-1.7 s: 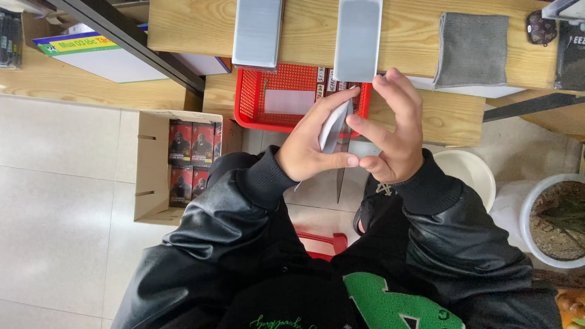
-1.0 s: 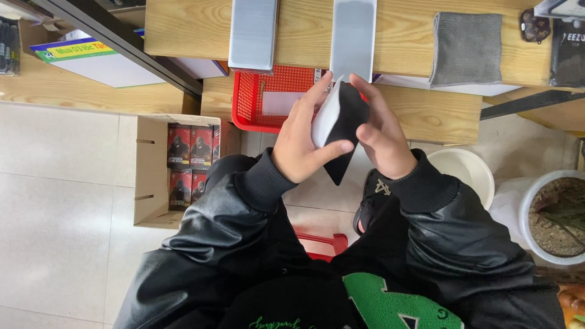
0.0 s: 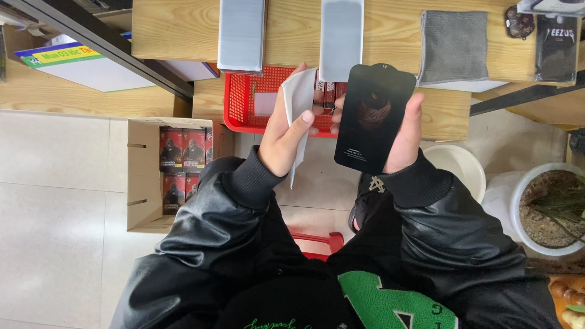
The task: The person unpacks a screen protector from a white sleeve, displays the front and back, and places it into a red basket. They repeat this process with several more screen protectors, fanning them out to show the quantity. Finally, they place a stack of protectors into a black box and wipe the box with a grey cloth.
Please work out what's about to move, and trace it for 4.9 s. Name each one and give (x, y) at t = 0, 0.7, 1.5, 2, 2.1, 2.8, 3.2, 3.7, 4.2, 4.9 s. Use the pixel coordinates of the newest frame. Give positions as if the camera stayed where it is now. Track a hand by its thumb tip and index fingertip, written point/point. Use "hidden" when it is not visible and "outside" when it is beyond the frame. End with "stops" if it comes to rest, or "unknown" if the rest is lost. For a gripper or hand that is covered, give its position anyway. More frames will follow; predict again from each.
black screen protector: (374, 119) (375, 114) (375, 116) (373, 117) (372, 117) (324, 113) (308, 102) (299, 102) (301, 105) (312, 121)
white protector sleeve: (299, 114) (301, 115) (301, 115) (301, 117) (301, 118) (305, 139) (297, 176) (292, 178) (292, 182) (290, 186)
left hand: (309, 112)/(300, 68) (311, 113)/(304, 69) (309, 111)/(305, 70) (313, 112)/(308, 72) (312, 109)/(307, 69) (315, 115)/(323, 79) (273, 98)/(329, 90) (265, 94)/(328, 89) (264, 96)/(333, 98) (270, 114)/(340, 121)
right hand: (428, 95)/(349, 94) (426, 88)/(352, 86) (421, 93)/(350, 84) (414, 99)/(352, 81) (413, 101)/(352, 85) (373, 104)/(360, 69) (376, 90)/(373, 91) (365, 96)/(373, 97) (357, 100)/(361, 101) (356, 102)/(356, 105)

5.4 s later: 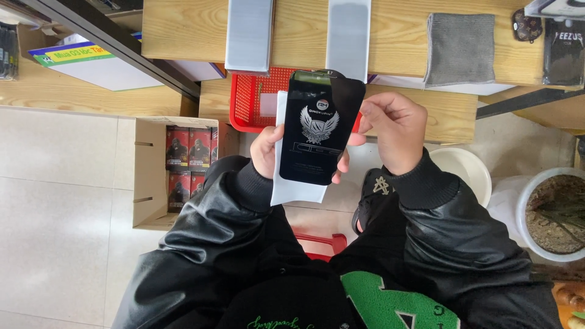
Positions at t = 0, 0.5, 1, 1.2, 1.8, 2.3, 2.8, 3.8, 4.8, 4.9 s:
black screen protector: (319, 126) (315, 117) (337, 122) (347, 121) (419, 94) (378, 102) (343, 101) hidden hidden hidden
white protector sleeve: (294, 187) (294, 185) (312, 152) (329, 146) (329, 117) (337, 122) (328, 131) (304, 126) (334, 145) (330, 149)
left hand: (276, 120)/(347, 127) (278, 107)/(342, 111) (325, 120)/(350, 110) (343, 139)/(352, 106) (321, 121)/(331, 103) (326, 128)/(340, 109) (334, 118)/(331, 112) (266, 84)/(279, 97) (337, 118)/(326, 131) (335, 118)/(327, 135)
right hand: (363, 102)/(360, 105) (365, 101)/(364, 105) (368, 107)/(379, 61) (346, 118)/(361, 73) (481, 75)/(453, 44) (388, 99)/(414, 64) (335, 130)/(345, 90) (304, 162)/(291, 157) (366, 106)/(353, 117) (358, 106)/(354, 132)

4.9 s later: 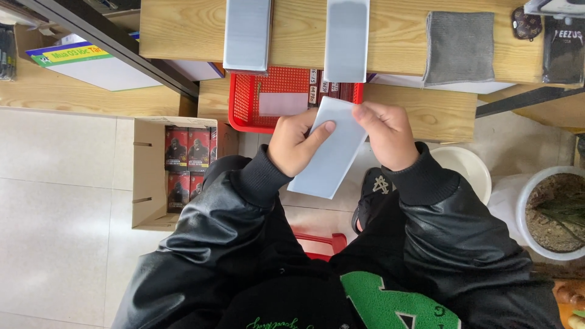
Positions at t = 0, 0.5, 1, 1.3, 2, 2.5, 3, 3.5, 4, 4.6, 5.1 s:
white protector sleeve: (329, 148) (334, 165) (335, 148) (349, 132) (328, 114) (332, 127) (262, 67) (231, 71) (241, 40) (247, 35) (242, 32)
left hand: (334, 117)/(327, 134) (339, 119)/(337, 127) (310, 100)/(335, 105) (349, 138)/(368, 116) (296, 94)/(340, 96) (323, 114)/(354, 117) (262, 71)/(253, 54) (226, 68)/(201, 41) (227, 36)/(215, 14) (240, 27)/(227, 18) (332, 52)/(329, 44)
right hand: (357, 105)/(354, 131) (341, 119)/(342, 137) (373, 101)/(356, 106) (390, 78)/(366, 92) (309, 160)/(297, 122) (344, 116)/(352, 64) (401, 66)/(396, 54) (439, 139)/(434, 129) (414, 170)/(410, 161) (400, 174)/(399, 164) (349, 63)/(360, 80)

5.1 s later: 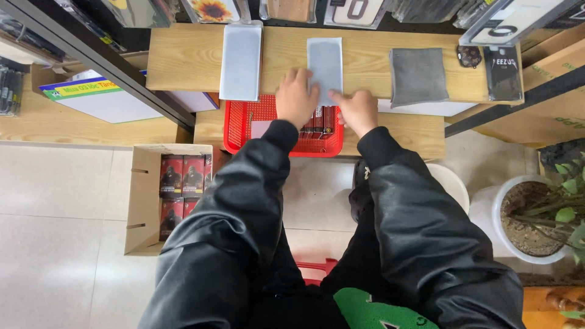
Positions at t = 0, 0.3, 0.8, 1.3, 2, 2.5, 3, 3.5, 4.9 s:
white protector sleeve: (324, 69) (324, 69) (325, 80) (315, 84) (304, 97) (308, 103) (307, 112) (337, 166) (323, 218)
black screen protector: hidden hidden hidden hidden hidden (305, 50) (302, 52) (352, 112) (330, 165)
left hand: (314, 84)/(310, 77) (313, 98)/(312, 85) (310, 98)/(309, 87) (285, 65)/(309, 61) (274, 56)/(320, 65) (273, 69)/(334, 85) (290, 76)/(334, 85) (341, 138)/(363, 146) (308, 124)/(357, 139)
right hand: (328, 91)/(339, 106) (331, 96)/(337, 102) (334, 102)/(337, 100) (329, 118)/(327, 113) (305, 134)/(306, 139) (310, 133)/(306, 131) (312, 146)/(303, 141) (373, 121)/(334, 87) (378, 98)/(336, 90)

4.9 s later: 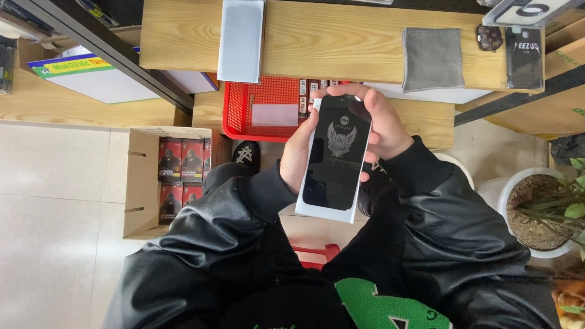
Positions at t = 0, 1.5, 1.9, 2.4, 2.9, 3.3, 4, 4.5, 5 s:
white protector sleeve: (326, 208) (298, 133) (287, 125) (296, 145) (297, 135) (291, 130) (307, 150) (305, 148) (301, 139)
black screen protector: (336, 152) (303, 127) (288, 119) (317, 146) (301, 132) (294, 126) (317, 149) (313, 147) (304, 136)
left hand: (314, 105)/(368, 124) (271, 86)/(315, 81) (250, 77)/(305, 76) (298, 102)/(341, 121) (266, 91)/(314, 88) (254, 88)/(313, 86) (296, 108)/(331, 105) (292, 103)/(330, 103) (271, 96)/(326, 102)
right hand: (394, 78)/(347, 68) (326, 187)/(301, 138) (316, 224)/(282, 186) (347, 139)/(336, 85) (314, 203)/(285, 156) (305, 233)/(271, 195) (344, 153)/(319, 109) (335, 179)/(321, 122) (310, 224)/(275, 186)

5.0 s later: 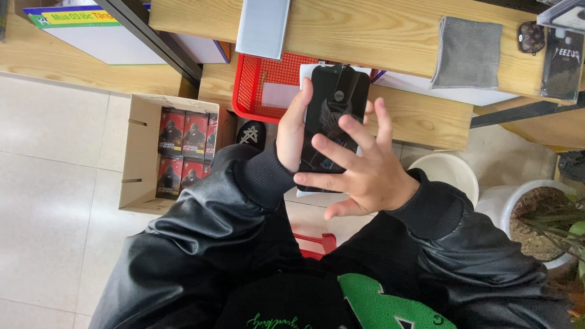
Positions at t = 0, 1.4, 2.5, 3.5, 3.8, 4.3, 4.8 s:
white protector sleeve: (329, 130) (324, 128) (339, 104) (334, 136) (334, 135) (292, 92) (287, 87)
black screen protector: (333, 126) (328, 121) (345, 153) (342, 132) (340, 135) (298, 87) (287, 85)
left hand: (302, 78)/(363, 91) (294, 75)/(354, 82) (341, 107)/(365, 98) (315, 86)/(372, 92) (318, 85)/(355, 95) (259, 51)/(314, 39) (242, 50)/(304, 32)
right hand: (328, 221)/(295, 178) (325, 215)/(291, 175) (364, 151)/(359, 91) (389, 134)/(383, 65) (390, 141)/(384, 67) (359, 194)/(333, 129) (357, 204)/(327, 146)

